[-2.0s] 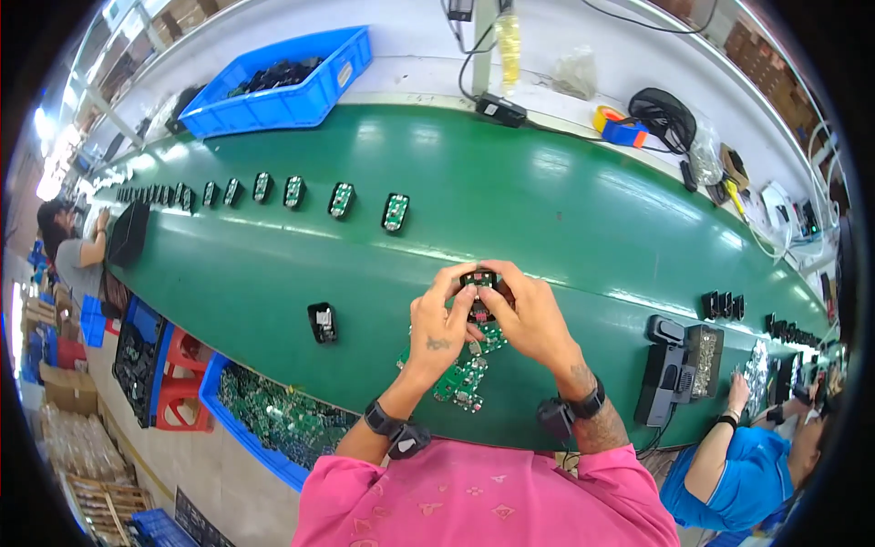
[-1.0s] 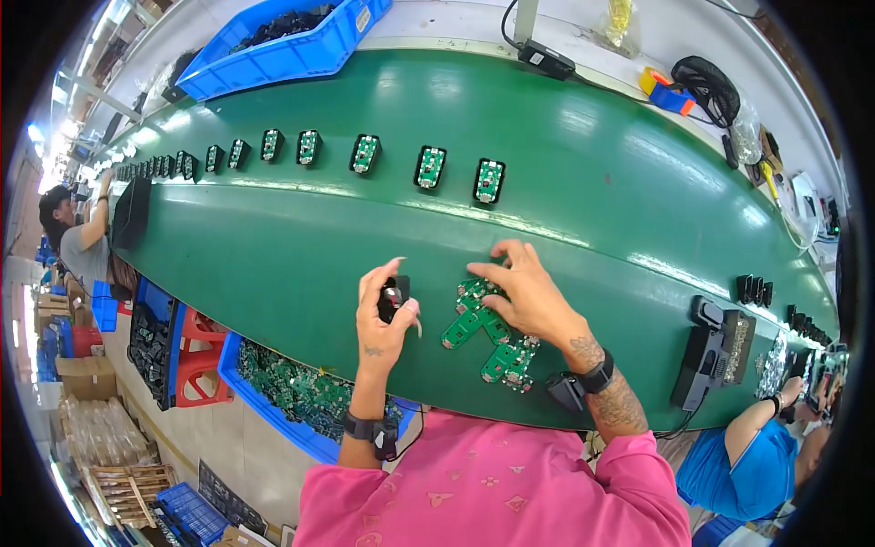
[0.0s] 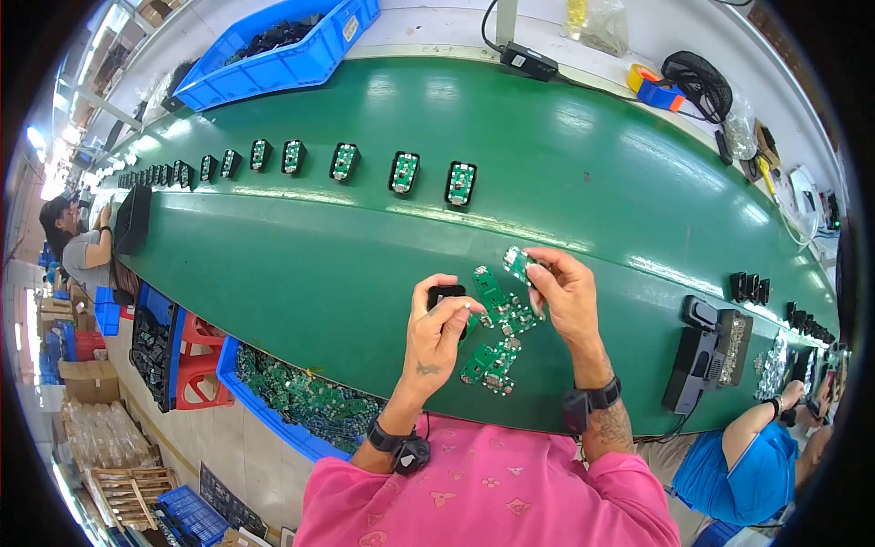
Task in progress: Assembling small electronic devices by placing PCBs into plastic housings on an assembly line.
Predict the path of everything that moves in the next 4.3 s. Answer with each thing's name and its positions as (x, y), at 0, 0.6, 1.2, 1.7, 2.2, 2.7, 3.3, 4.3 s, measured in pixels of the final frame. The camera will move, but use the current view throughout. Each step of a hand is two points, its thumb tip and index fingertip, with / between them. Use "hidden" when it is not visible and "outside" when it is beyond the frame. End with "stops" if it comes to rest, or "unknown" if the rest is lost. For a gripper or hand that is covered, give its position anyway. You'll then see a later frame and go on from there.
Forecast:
black plastic housing: (447, 306) (521, 318) (543, 332) (554, 324) (564, 330) (568, 325) (582, 331) (546, 315)
green circuit board: (521, 267) (525, 323) (540, 337) (552, 332) (560, 336) (570, 334) (582, 343) (556, 323)
left hand: (465, 309)/(474, 309) (516, 338)/(511, 282) (528, 334)/(527, 286) (534, 328)/(537, 283) (551, 333)/(548, 288) (544, 332)/(539, 286) (552, 341)/(561, 291) (547, 316)/(543, 274)
right hand: (524, 277)/(519, 262) (529, 323)/(533, 297) (544, 327)/(543, 313) (556, 330)/(561, 325) (562, 338)/(561, 331) (567, 339)/(571, 335) (580, 347)/(585, 345) (572, 312)/(572, 310)

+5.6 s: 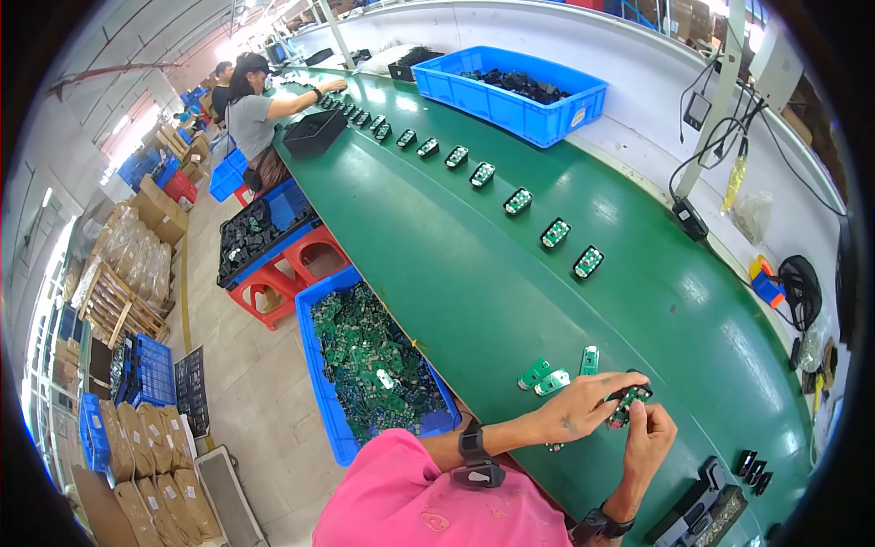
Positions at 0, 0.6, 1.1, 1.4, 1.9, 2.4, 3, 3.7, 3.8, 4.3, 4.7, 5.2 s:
black plastic housing: (628, 401) (628, 395) (627, 402) (638, 402) (637, 395) (624, 386) (599, 375) (603, 269) stops
green circuit board: (629, 403) (629, 391) (627, 402) (633, 407) (628, 394) (623, 384) (598, 374) (603, 269) stops
left hand: (614, 403)/(642, 377) (622, 398)/(635, 374) (620, 398)/(635, 375) (623, 407)/(638, 385) (619, 397)/(636, 382) (614, 376)/(615, 384) (597, 364)/(602, 351) (385, 364)/(386, 375) (361, 383)/(357, 392) (412, 380)/(393, 342) (416, 386)/(403, 354) (399, 407)/(369, 398)
right hand: (639, 401)/(634, 424) (633, 403)/(648, 372) (630, 403)/(645, 376) (631, 408)/(656, 382) (629, 401)/(648, 381) (618, 410)/(638, 378) (591, 403)/(615, 354) (594, 328)/(614, 299) (516, 416)/(517, 383) (425, 391)/(436, 367) (414, 389)/(428, 359) (424, 389)/(444, 368)

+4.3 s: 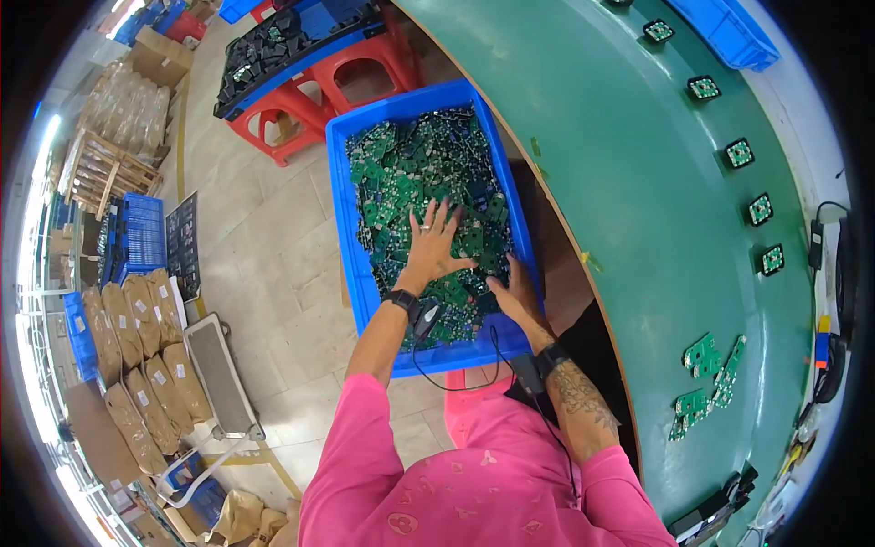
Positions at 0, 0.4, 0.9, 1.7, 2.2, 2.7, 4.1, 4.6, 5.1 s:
large bunch of green circuit boards: hidden hidden hidden (451, 304) (454, 300) (453, 291) (463, 265) (711, 283) (708, 463)
left hand: (479, 264)/(463, 207) (477, 271)/(470, 224) (449, 295)/(410, 275) (413, 298)/(393, 317) (459, 307)/(439, 304) (433, 301)/(435, 298) (532, 253)/(488, 204) (757, 359)/(787, 282) (704, 511)/(738, 482)
right hand: (489, 281)/(509, 252) (474, 274)/(500, 238) (488, 277)/(516, 254) (471, 299)/(501, 283) (471, 292)/(479, 291) (465, 301)/(463, 293) (531, 245)/(495, 231) (745, 330)/(743, 284) (703, 513)/(726, 485)

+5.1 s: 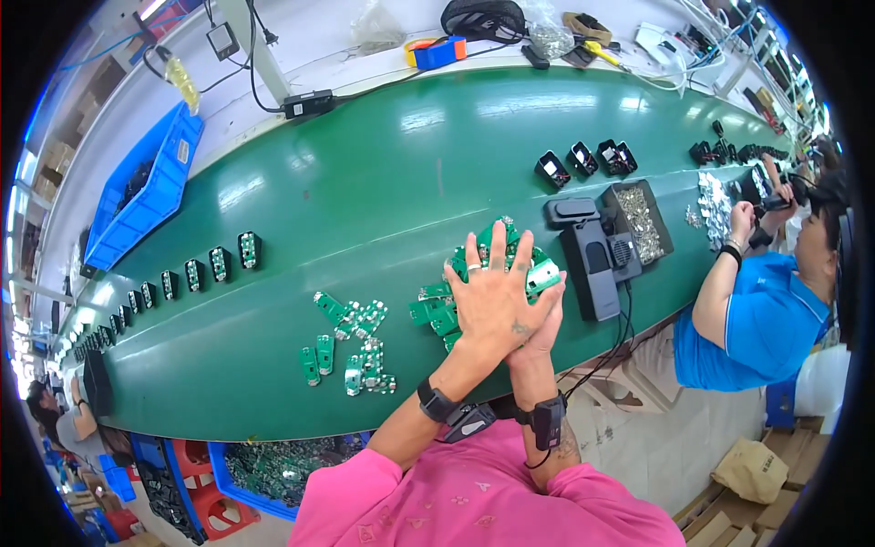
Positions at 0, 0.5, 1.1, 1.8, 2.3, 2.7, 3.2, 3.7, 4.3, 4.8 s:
small pile of green circuit boards: (350, 342) (350, 342) (355, 341) (455, 320) (440, 315) (440, 315) (440, 315) (440, 315) hidden hidden
black plastic housing: (552, 170) (552, 170) (552, 170) (552, 170) (552, 170) (543, 162) (441, 356) (411, 340) (431, 312) (434, 299)
green circuit board: hidden hidden hidden hidden hidden hidden hidden (538, 330) (470, 319) (450, 316)
left hand: (550, 288)/(520, 235) (531, 265)/(506, 222) (388, 393)/(336, 322) (489, 369)/(466, 289) (479, 366)/(421, 298) (463, 351)/(394, 305) (462, 373)/(446, 334) (447, 346)/(439, 336) (458, 329)/(460, 314) (453, 336)/(427, 277)
right hand: (563, 278)/(525, 251) (546, 276)/(545, 259) (471, 379)/(508, 301) (496, 349)/(531, 275) (514, 305)/(529, 236) (538, 184)/(547, 162) (501, 348)/(510, 317) (549, 345)/(557, 333) (484, 308)/(482, 308) (463, 311)/(467, 303)

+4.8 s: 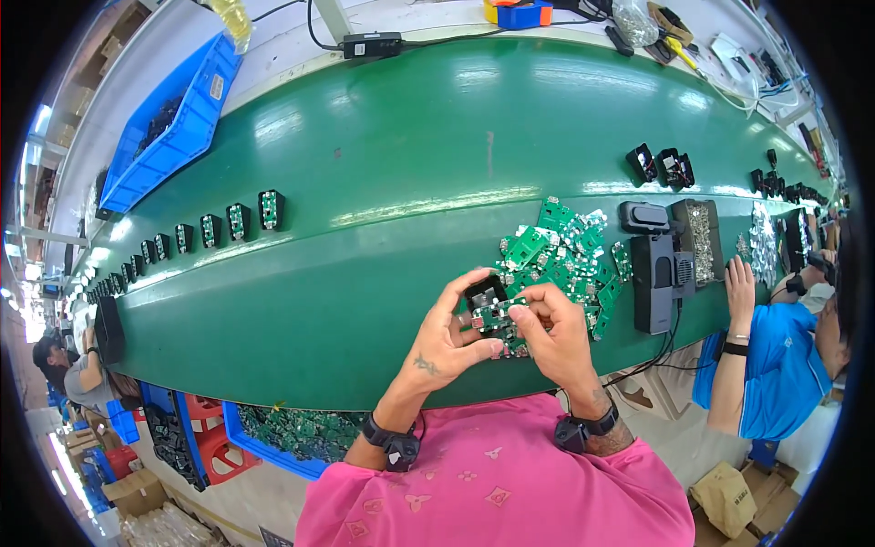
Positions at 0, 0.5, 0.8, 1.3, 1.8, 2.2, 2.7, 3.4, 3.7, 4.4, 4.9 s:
green circuit board: (498, 316) (483, 319) (472, 311) (478, 312) (487, 312) (487, 311) (491, 292) (505, 310) (495, 304) (486, 293) (482, 294)
left hand: (499, 341)/(480, 269) (494, 324)/(491, 278) (486, 320)/(481, 275) (488, 317)/(485, 271) (476, 328)/(491, 276) (473, 332)/(498, 279) (484, 316)/(480, 255) (492, 316)/(487, 261) (483, 303)/(493, 262) (470, 309)/(470, 257) (468, 293)/(468, 263)
right hand: (512, 313)/(518, 304) (490, 316)/(489, 302) (486, 320)/(489, 312) (492, 317)/(492, 310) (505, 323)/(511, 323) (501, 328)/(505, 325) (512, 292)/(516, 285) (517, 300)/(526, 323) (501, 311)/(518, 327) (493, 291)/(509, 310) (492, 286)/(489, 265)

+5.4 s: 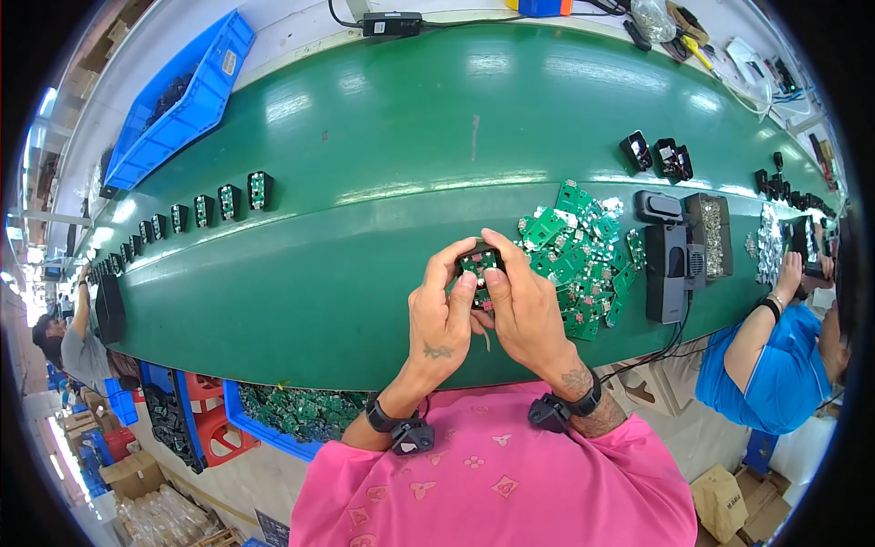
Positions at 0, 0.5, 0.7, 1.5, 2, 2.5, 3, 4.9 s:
black plastic housing: (480, 275) (482, 272) (489, 272) (476, 249) (474, 239) (455, 264) (476, 262) (368, 168)
green circuit board: (480, 276) (482, 277) (480, 269) (472, 240) (474, 239) hidden hidden (368, 167)
left hand: (467, 274)/(469, 245) (471, 270)/(472, 241) (471, 280)/(472, 244) (459, 229)/(475, 246) (461, 224)/(470, 207) (450, 281)/(448, 249) (489, 290)/(483, 227) (369, 161)/(373, 146)
right hand: (491, 271)/(491, 232) (494, 273)/(490, 235) (495, 277)/(495, 241) (478, 280)/(480, 207) (478, 282)/(481, 200) (466, 287)/(464, 259) (495, 258)/(481, 205) (556, 221)/(561, 196)

